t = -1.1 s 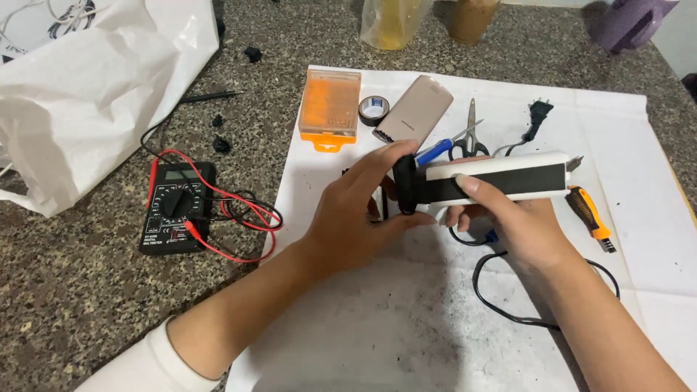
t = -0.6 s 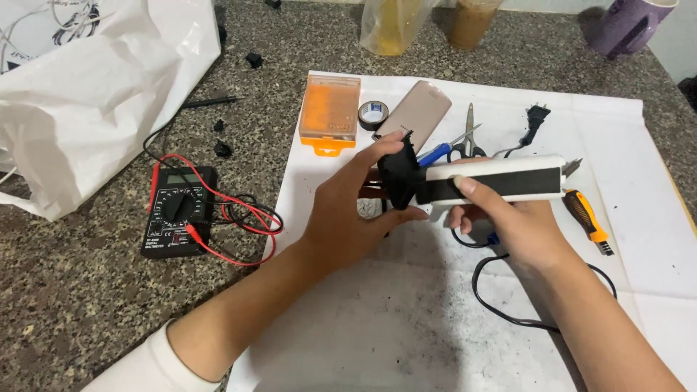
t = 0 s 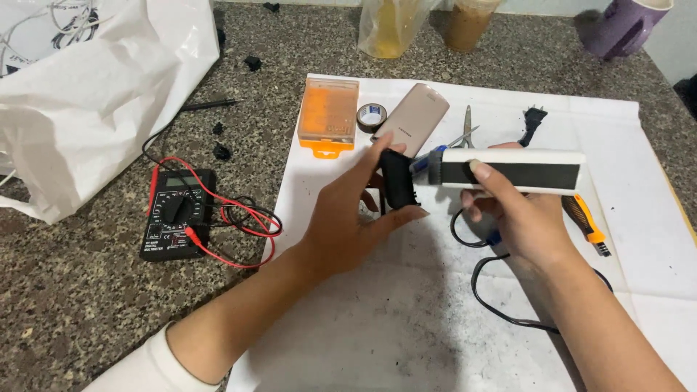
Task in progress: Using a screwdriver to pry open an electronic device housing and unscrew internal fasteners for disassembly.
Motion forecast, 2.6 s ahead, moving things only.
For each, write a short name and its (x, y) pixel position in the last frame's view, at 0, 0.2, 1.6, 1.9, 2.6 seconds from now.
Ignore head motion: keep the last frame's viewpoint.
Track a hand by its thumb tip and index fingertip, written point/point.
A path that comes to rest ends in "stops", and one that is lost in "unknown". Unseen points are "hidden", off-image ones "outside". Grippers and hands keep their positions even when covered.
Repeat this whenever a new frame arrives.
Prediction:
black plastic housing piece: (397, 180) (409, 189) (410, 191) (410, 192) (407, 173)
left hand: (420, 215)/(385, 130) (426, 225)/(411, 146) (422, 223)/(416, 157) (426, 225)/(420, 154) (419, 213)/(404, 152)
right hand: (473, 166)/(483, 164) (471, 174)/(487, 157) (463, 193)/(463, 167) (472, 172)/(480, 184) (472, 166)/(481, 180)

